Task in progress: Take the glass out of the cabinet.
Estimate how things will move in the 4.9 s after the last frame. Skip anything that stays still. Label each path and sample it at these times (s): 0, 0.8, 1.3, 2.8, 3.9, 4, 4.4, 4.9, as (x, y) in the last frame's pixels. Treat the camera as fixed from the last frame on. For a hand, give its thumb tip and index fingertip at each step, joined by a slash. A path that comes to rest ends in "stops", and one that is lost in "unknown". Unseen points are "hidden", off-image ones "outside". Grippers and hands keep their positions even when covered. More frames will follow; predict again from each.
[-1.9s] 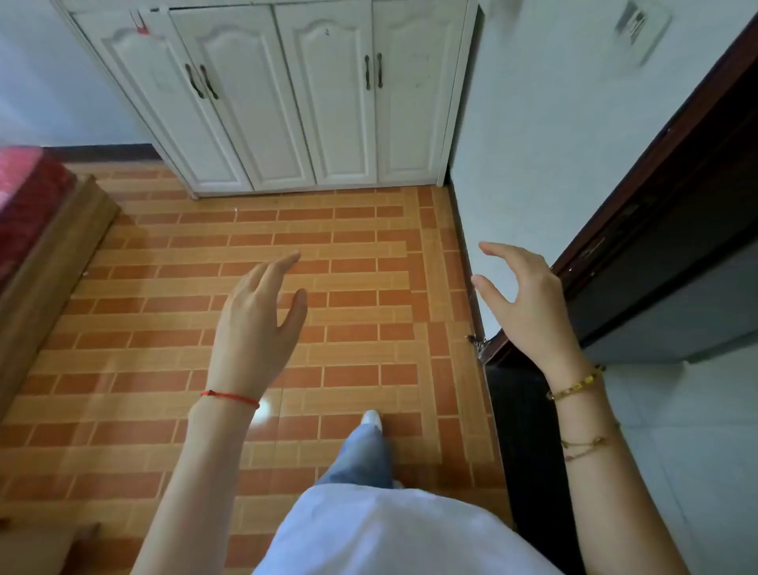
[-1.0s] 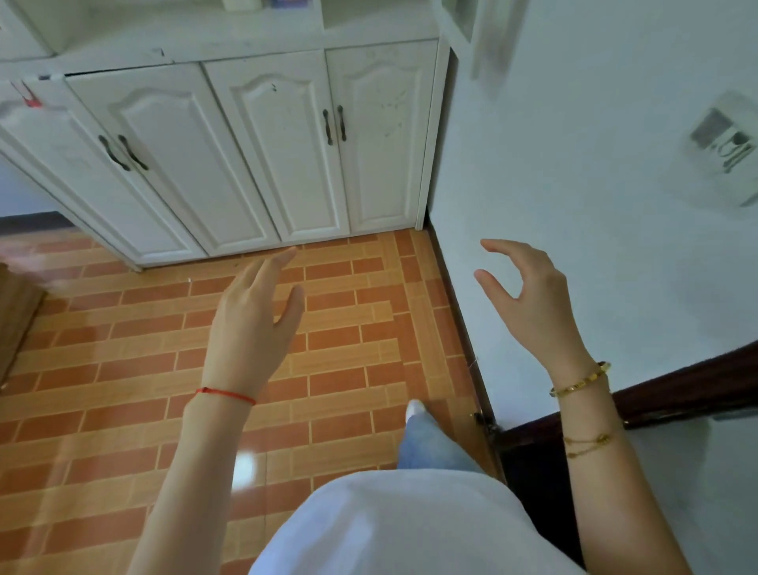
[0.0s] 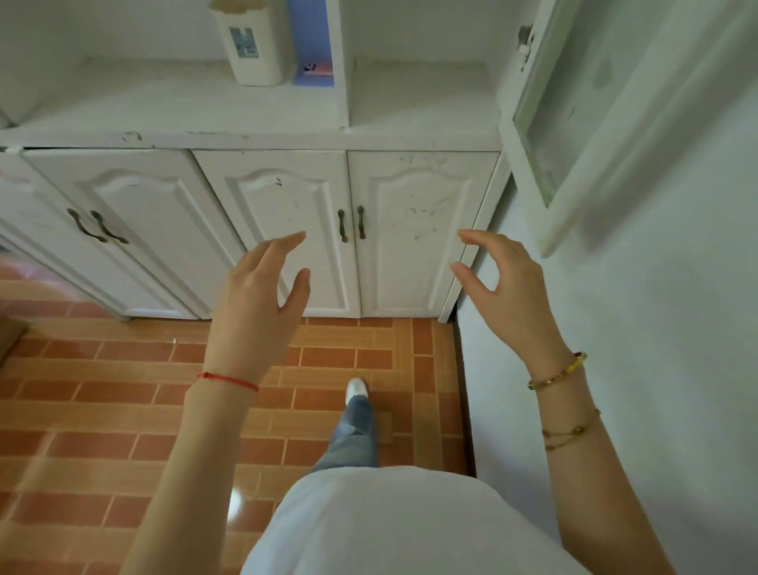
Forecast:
left hand: (303, 270)/(300, 236) (316, 41)/(314, 14) outside outside outside outside outside outside
right hand: (456, 264)/(461, 234) (423, 50)/(431, 27) outside outside outside outside outside outside

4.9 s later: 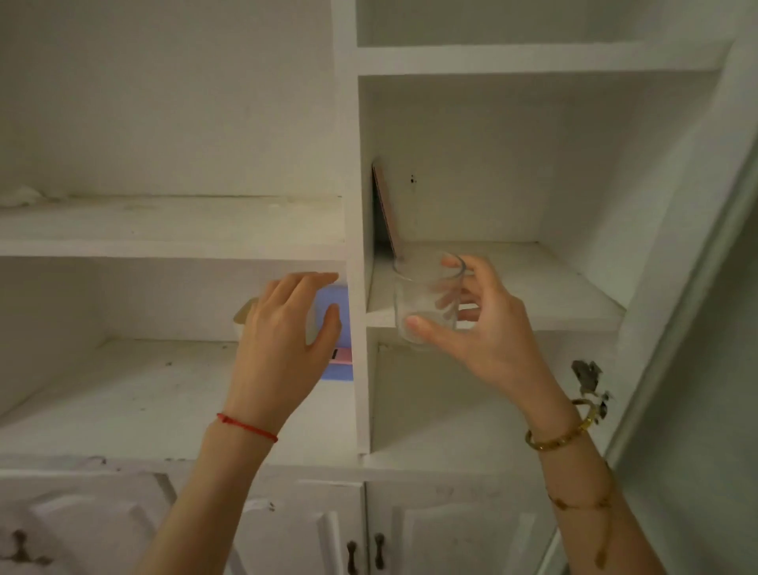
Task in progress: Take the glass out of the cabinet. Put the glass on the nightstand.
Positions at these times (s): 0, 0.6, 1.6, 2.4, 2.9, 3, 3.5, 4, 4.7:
clear drinking glass: (428, 298) (391, 414) (333, 501) (58, 525) outside outside outside outside hidden
left hand: (331, 309)/(331, 281) (270, 471)/(274, 438) outside outside outside outside outside outside unknown
right hand: (407, 322)/(438, 258) (373, 447)/(400, 380) (324, 546)/(332, 466) (32, 571)/(48, 494) outside outside outside outside unknown

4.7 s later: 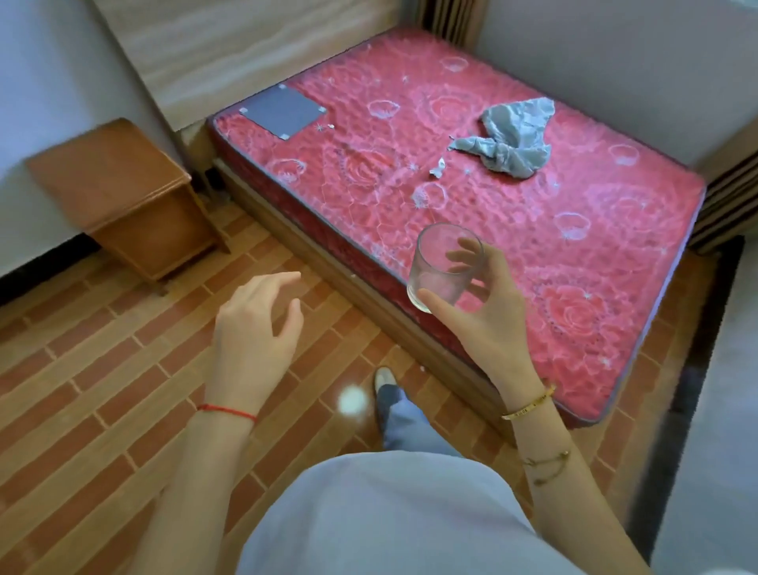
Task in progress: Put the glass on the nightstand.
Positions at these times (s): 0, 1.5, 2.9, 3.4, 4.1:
clear drinking glass: (444, 267) outside outside (58, 63) (79, 118)
left hand: (293, 302)/(298, 276) (7, 58)/(0, 51) outside (25, 108)/(18, 103) (84, 169)/(73, 168)
right hand: (421, 290)/(461, 240) (81, 6)/outside outside (52, 72)/(61, 57) (77, 127)/(83, 113)

